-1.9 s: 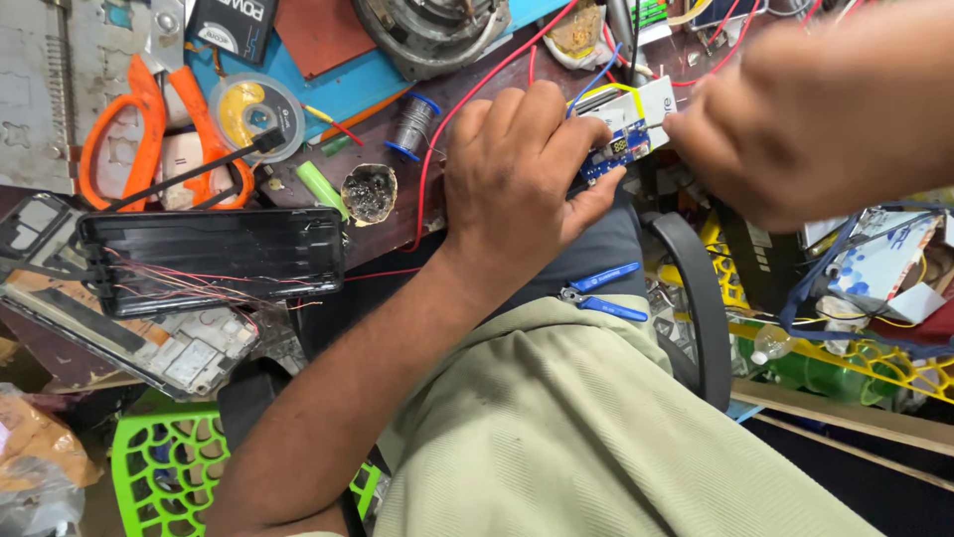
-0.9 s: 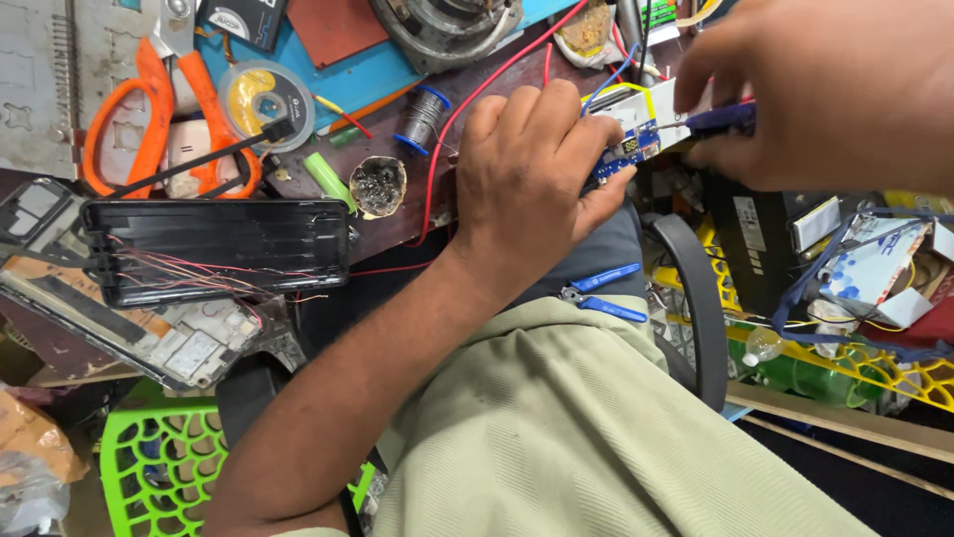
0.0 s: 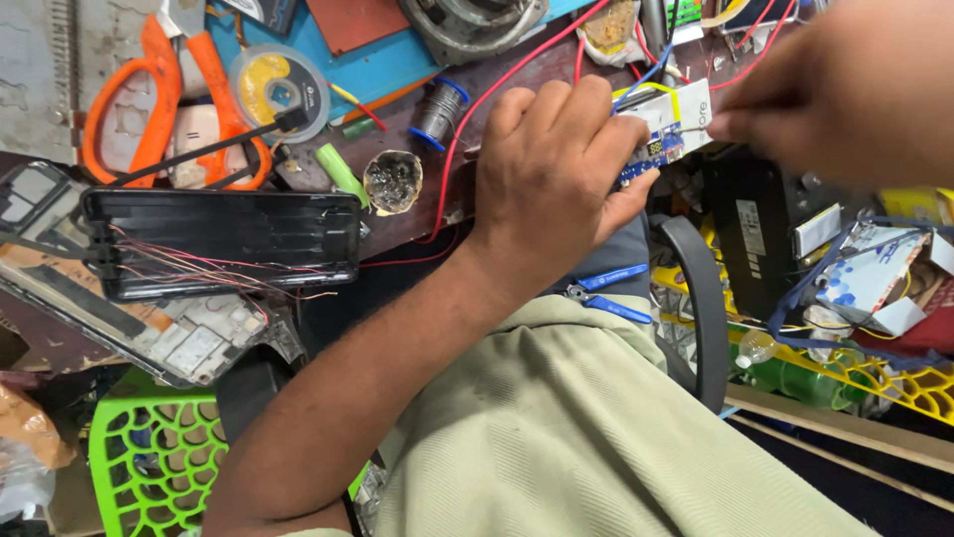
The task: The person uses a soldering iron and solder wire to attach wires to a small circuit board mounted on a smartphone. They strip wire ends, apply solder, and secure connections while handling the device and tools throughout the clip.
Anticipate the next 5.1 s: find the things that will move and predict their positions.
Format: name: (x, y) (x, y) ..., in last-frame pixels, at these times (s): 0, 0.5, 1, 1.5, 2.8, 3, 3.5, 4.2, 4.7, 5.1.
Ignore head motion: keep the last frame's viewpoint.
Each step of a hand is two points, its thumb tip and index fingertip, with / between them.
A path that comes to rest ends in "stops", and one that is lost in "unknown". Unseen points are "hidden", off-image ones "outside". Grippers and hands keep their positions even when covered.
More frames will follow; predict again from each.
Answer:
blue precision screwdriver: (704, 128) (704, 124) (698, 122) (695, 122) (780, 119) (824, 119) (742, 80) (692, 134) (779, 8) outside
phone and battery assembly with blue circuit board: (648, 134) (650, 130) (650, 131) (653, 132) (648, 148) (643, 141) (617, 148) (608, 133) stops
left hand: (646, 182)/(633, 137) (648, 176)/(636, 134) (646, 174)/(633, 132) (647, 174)/(634, 135) (646, 194)/(622, 131) (628, 174)/(614, 137) (605, 181)/(593, 150) (542, 85)/(512, 38) outside outside
right hand: (739, 144)/(746, 123) (732, 125)/(722, 135) (775, 135)/(755, 128) (769, 148)/(730, 85) (761, 147)/(756, 99) (760, 125)/(778, 78) (728, 80)/(748, 53) (644, 194)/(706, 94) outside/(740, 51) outside

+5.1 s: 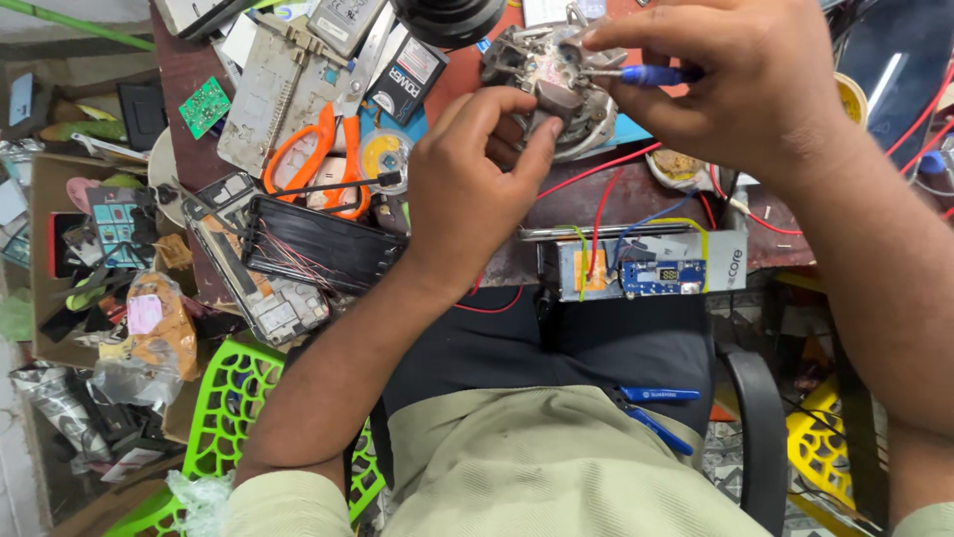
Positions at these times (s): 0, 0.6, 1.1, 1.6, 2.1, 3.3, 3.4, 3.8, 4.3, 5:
blue precision screwdriver: (653, 75) (631, 75) (707, 3) (800, 145) (811, 141) (762, 125) (816, 148) (667, 400) (664, 399) (720, 320)
left hand: (555, 127)/(530, 107) (517, 118)/(505, 103) (550, 53)/(530, 25) (523, 59)/(525, 54) (543, 78)/(535, 67) (540, 81)/(518, 89) (565, 97)/(553, 87) (612, 403)/(605, 386) (615, 392)/(590, 390) (599, 309)/(616, 293)
right hand: (621, 87)/(602, 52) (623, 90)/(622, 57) (662, 14)/(671, 28) (824, 152)/(775, 173) (812, 160)/(776, 174) (702, 121)/(719, 91) (741, 132)/(760, 113) (615, 401)/(627, 378) (634, 414)/(632, 399) (693, 305)/(703, 295)

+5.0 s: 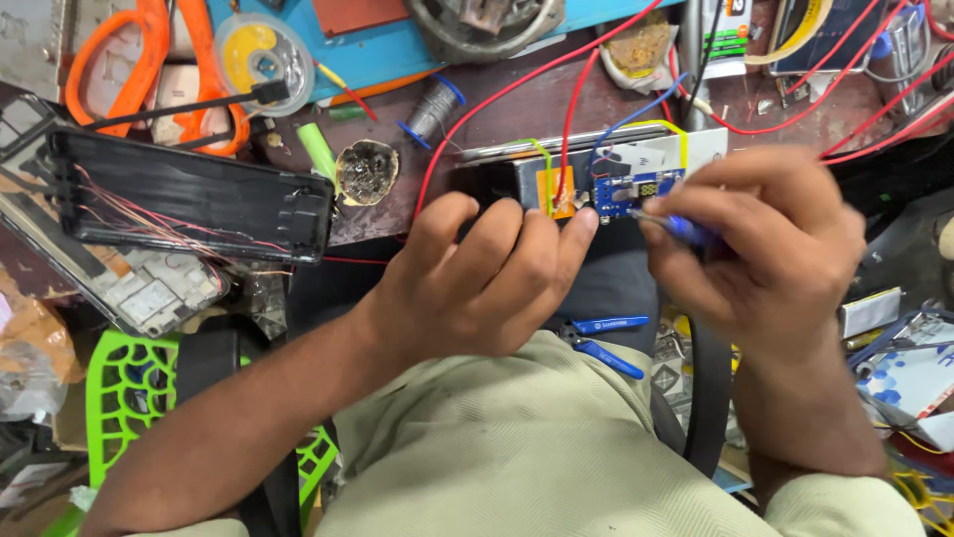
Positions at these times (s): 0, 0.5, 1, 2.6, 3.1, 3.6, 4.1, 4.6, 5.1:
blue precision screwdriver: (686, 230) (674, 205) (663, 208) (713, 165) (721, 155) (729, 146) (737, 137) (675, 178) (673, 178)
left hand: (557, 232)/(578, 210) (576, 229)/(590, 206) (568, 225)/(587, 203) (555, 228)/(592, 200) (557, 229)/(592, 198) (551, 212)/(599, 196) (549, 234)/(588, 202) stops
right hand: (654, 216)/(668, 204) (646, 192)/(653, 176) (643, 202)/(647, 177) (657, 151)/(682, 131) unknown

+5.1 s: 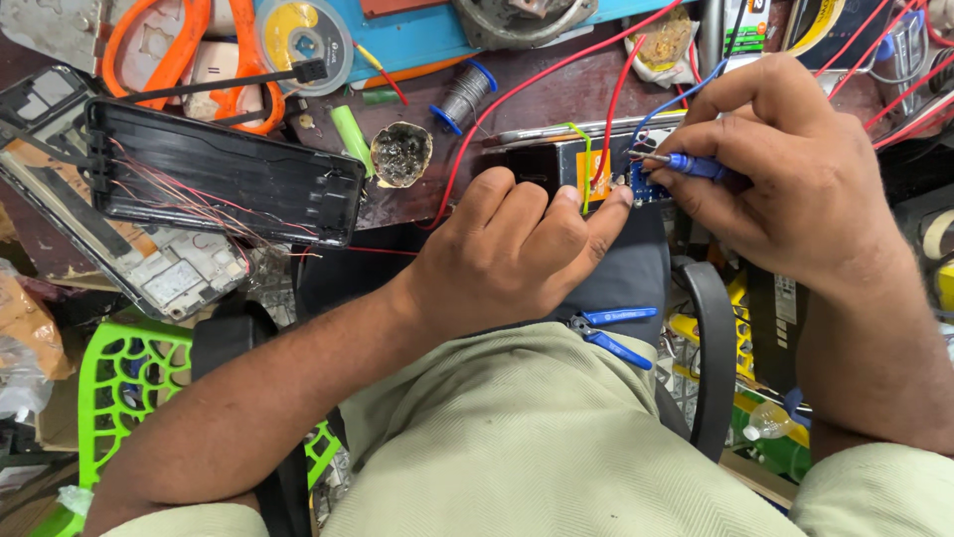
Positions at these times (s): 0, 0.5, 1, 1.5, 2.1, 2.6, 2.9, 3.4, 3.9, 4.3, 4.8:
blue precision screwdriver: (696, 167) (682, 176) (676, 178) (670, 179) (673, 178) (681, 175) (816, 113) (851, 124) (793, 178) (784, 182) (736, 194)
phone and battery assembly with blue circuit board: (619, 164) (619, 164) (619, 164) (619, 164) (619, 164) (619, 164) (619, 164) (643, 154) stops
left hand: (578, 216)/(610, 194) (580, 215)/(609, 193) (582, 217)/(607, 192) (585, 209)/(606, 193) (584, 213)/(606, 190) (579, 214)/(603, 192) (574, 221)/(611, 193) (628, 186)/(634, 155) (629, 184)/(634, 169) stops
right hand: (661, 175)/(677, 145) (662, 178)/(669, 150) (658, 184)/(666, 153) (647, 193)/(664, 155) (646, 178)/(669, 157) (637, 180)/(664, 147) (802, 134)/(787, 99) (915, 134)/(894, 119) (800, 176)/(824, 154) (771, 177)/(818, 158) (735, 179)/(814, 159)

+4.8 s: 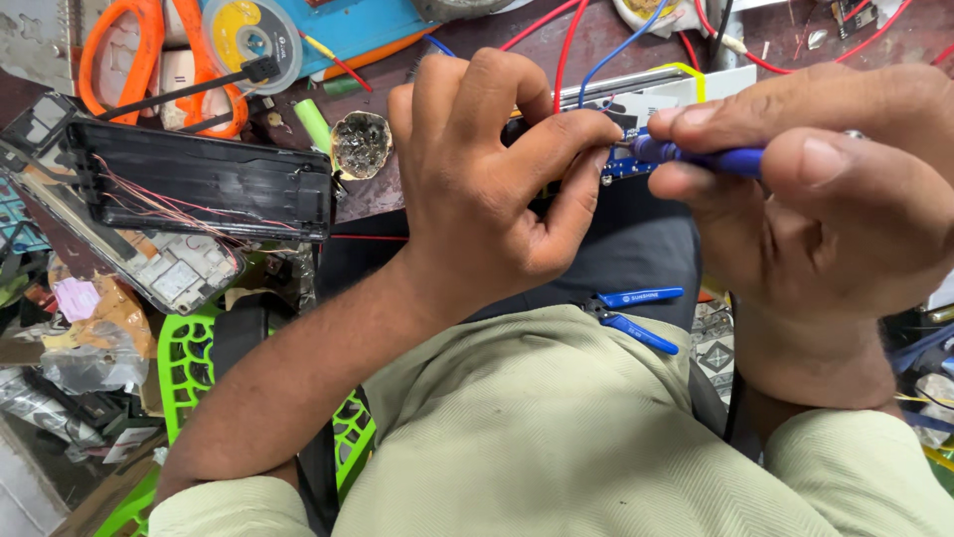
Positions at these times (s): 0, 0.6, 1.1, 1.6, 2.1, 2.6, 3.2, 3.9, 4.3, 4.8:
blue precision screwdriver: (723, 158) (714, 150) (722, 143) (732, 127) (762, 110) (772, 121) (771, 111) (779, 115) (760, 117) (766, 113)
left hand: (604, 153)/(604, 139) (602, 164)/(609, 141) (624, 200)/(605, 128) (628, 184)/(608, 131) stops
right hand: (724, 139)/(818, 108) (648, 157)/(754, 114) (672, 129)/(693, 127) (664, 137)/(675, 104) (671, 141)/(773, 57) (683, 136)/(774, 64) (685, 133)/(758, 72) (686, 142)/(740, 98) (686, 144)/(726, 111) (671, 129)/(691, 109)

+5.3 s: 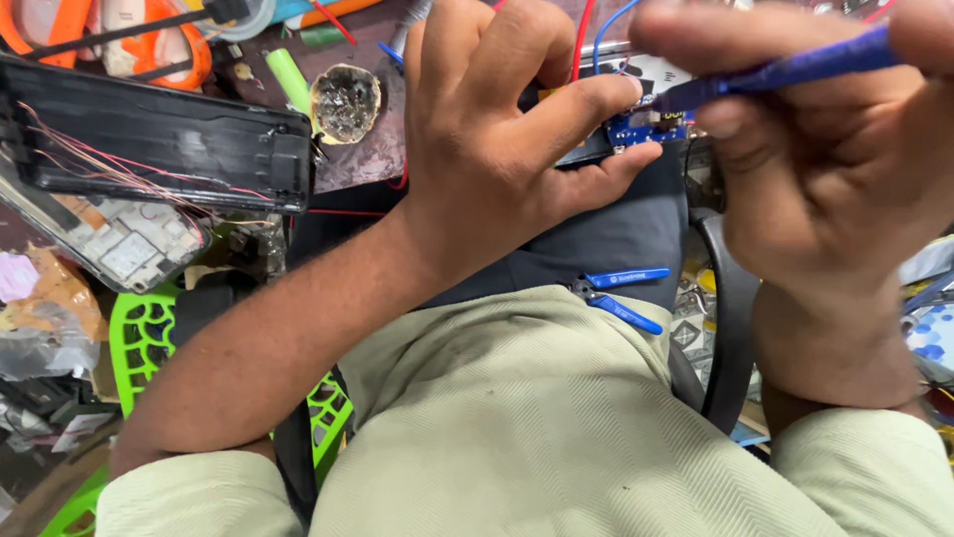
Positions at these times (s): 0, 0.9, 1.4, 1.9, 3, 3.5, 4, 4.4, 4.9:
blue precision screwdriver: (775, 75) (774, 81) (743, 83) (737, 85) (768, 66) outside hidden hidden hidden
phone and battery assembly with blue circuit board: (641, 90) (639, 91) (638, 90) (631, 89) (624, 95) (617, 95) (611, 92) (614, 86) (612, 82)
left hand: (626, 159)/(619, 99) (627, 157)/(617, 102) (632, 155)/(614, 102) (629, 149)/(613, 91) (637, 151)/(604, 95) (614, 150)/(596, 86) (597, 141)/(594, 78) (607, 137)/(591, 50) (575, 74)/(558, 11)
right hand: (693, 115)/(749, 68) (712, 129)/(870, 4) (684, 126)/(830, 25) (684, 107)/(794, 39) (697, 109)/(881, 11) outside outside (634, 127)/(663, 52) (625, 117)/outside

